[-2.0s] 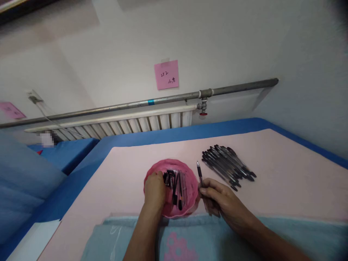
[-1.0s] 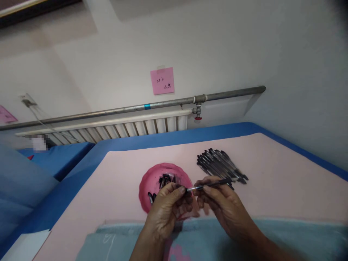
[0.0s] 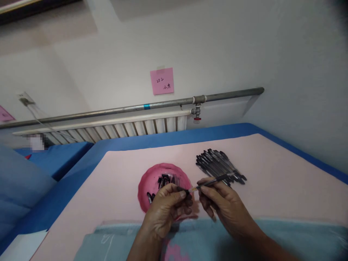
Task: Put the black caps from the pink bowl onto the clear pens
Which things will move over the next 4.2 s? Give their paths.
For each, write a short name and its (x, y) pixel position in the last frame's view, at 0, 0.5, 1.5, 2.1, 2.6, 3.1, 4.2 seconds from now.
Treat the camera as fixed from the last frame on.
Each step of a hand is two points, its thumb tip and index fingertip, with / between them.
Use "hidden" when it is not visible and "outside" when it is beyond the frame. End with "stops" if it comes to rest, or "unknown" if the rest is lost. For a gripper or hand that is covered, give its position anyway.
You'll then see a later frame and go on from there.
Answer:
clear pen with black grip: (210, 183) (210, 185) (211, 182) (208, 180) (205, 180) (198, 186) (189, 202)
black pen cap: hidden hidden hidden hidden hidden (156, 202) (163, 179)
small black end plug: (187, 192) (188, 193) (190, 194) (190, 195) (191, 197) (198, 207) (200, 229)
left hand: (187, 191)/(181, 191) (188, 191)/(182, 192) (193, 194)/(185, 194) (191, 195)/(185, 196) (194, 195)/(187, 198) (153, 180)/(155, 180) (164, 178)/(163, 183)
right hand: (202, 185)/(198, 184) (200, 184)/(197, 181) (197, 185)/(196, 187) (196, 185)/(196, 189) (196, 184)/(197, 191) (196, 188)/(198, 196) (186, 208)/(191, 215)

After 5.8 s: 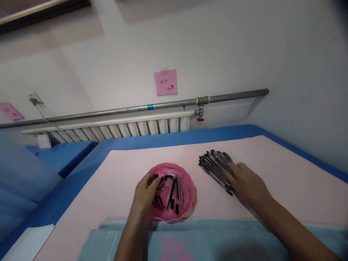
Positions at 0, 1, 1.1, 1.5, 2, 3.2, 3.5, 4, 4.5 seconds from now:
clear pen with black grip: hidden (182, 194) (182, 194) (182, 194) hidden (189, 202) (191, 204) (198, 202) (198, 198)
thin black ink refill: hidden hidden hidden (176, 193) (180, 188) (162, 173) (165, 175) (186, 176) hidden
left hand: (162, 177)/(160, 176) (169, 191)/(169, 189) (170, 194)/(170, 192) (166, 190)/(166, 190) (179, 194)/(179, 194) (168, 174)/(166, 175) (169, 175)/(168, 177) (173, 180)/(176, 181) (181, 187)/(184, 190)
right hand: (227, 171)/(226, 178) (201, 192)/(200, 197) (201, 192)/(200, 197) (201, 192)/(200, 197) (201, 192)/(199, 198) (190, 207)/(191, 213) (191, 207)/(191, 214) (194, 198)/(194, 202) (195, 196)/(194, 198)

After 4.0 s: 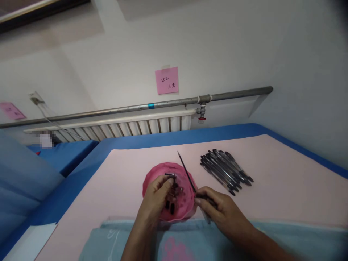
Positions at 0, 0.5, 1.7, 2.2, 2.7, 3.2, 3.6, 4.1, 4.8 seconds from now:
clear pen with black grip: (200, 202) (200, 198) (200, 196) (200, 199) (194, 212) (194, 210) (199, 213) (203, 198) (203, 199)
black rubber pen grip: hidden hidden hidden hidden (174, 184) (177, 186) (185, 192) (194, 180) (193, 180)
left hand: (175, 180)/(178, 181) (183, 187)/(186, 190) (166, 201)/(166, 198) (166, 194)/(168, 193) (174, 181)/(173, 180) (180, 185)/(178, 185) (187, 190)/(184, 190) (178, 185)/(181, 186) (179, 188)/(184, 188)
right hand: (196, 198)/(196, 202) (197, 196)/(196, 198) (198, 194)/(197, 198) (197, 197)/(196, 202) (192, 210)/(192, 216) (192, 210)/(192, 215) (192, 205)/(193, 210) (198, 192)/(197, 196) (197, 193)/(198, 198)

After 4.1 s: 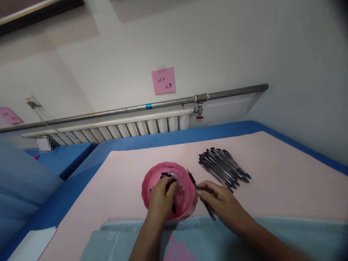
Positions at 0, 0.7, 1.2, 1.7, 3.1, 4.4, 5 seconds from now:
clear pen with black grip: (202, 196) (202, 197) (194, 210) (196, 209) (198, 211) (196, 214) (202, 195)
black rubber pen grip: (192, 178) (192, 179) (182, 194) (185, 191) (185, 191) (185, 193) (193, 177)
left hand: (177, 184)/(180, 186) (178, 188)/(183, 187) (173, 179)/(170, 177) (180, 181)/(177, 179) (182, 180)/(182, 182) (181, 181)/(182, 185) (146, 172)/(146, 171)
right hand: (196, 191)/(196, 195) (196, 192)/(197, 196) (189, 207)/(190, 212) (190, 203)/(190, 208) (192, 202)/(191, 208) (189, 203)/(192, 209) (197, 187)/(199, 195)

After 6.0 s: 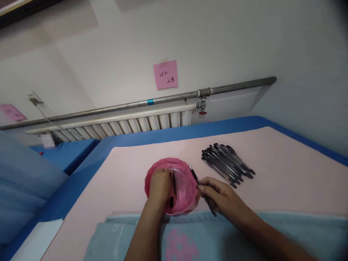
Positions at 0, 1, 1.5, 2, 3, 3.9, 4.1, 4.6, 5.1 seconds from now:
clear pen with black grip: (203, 191) (212, 179) (211, 179) (213, 178) (210, 178) (212, 177) (212, 177) (210, 178) (193, 206)
small black end plug: hidden (188, 185) (188, 186) (190, 186) (191, 187) (195, 187) (195, 188) (194, 190) (208, 233)
left hand: (171, 175)/(172, 174) (190, 185)/(186, 183) (190, 186)/(186, 184) (191, 187)/(187, 185) (193, 187)/(189, 187) (160, 185)/(163, 185) (169, 194)/(169, 189) (169, 194)/(170, 181) (167, 173)/(163, 168)
right hand: (198, 184)/(200, 189) (212, 179)/(210, 176) (208, 177)/(207, 180) (206, 179)/(205, 180) (202, 181)/(200, 181) (204, 176)/(207, 185) (203, 178)/(205, 186) (201, 179)/(204, 187) (191, 210)/(201, 217)

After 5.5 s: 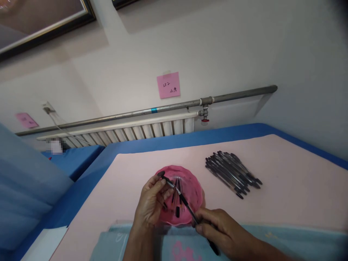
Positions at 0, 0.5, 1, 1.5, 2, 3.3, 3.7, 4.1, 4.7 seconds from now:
clear pen with black grip: (196, 219) (197, 214) (218, 182) stops
clear pen barrel: hidden hidden (182, 194) (182, 194) (182, 194) (206, 202) (199, 212) (200, 216) (205, 208)
thin black ink refill: hidden hidden (179, 192) (179, 192) (179, 192) (196, 190) (173, 179) (174, 180) hidden
black pen cap: (169, 182) (179, 187) (206, 172) stops
left hand: (168, 179)/(164, 177) (181, 187)/(179, 180) (165, 181)/(162, 177) (166, 189)/(168, 190) (170, 196)/(169, 195) (197, 200)/(192, 201) (178, 180)/(176, 181) (179, 181)/(177, 182) (170, 181)/(171, 184)
right hand: (197, 225)/(205, 234) (196, 217)/(202, 227) (222, 187)/(224, 193) (208, 199)/(210, 206) (207, 200)/(208, 206) (203, 193)/(207, 201) (196, 217)/(199, 225) (196, 217)/(199, 225) (199, 204)/(204, 211)

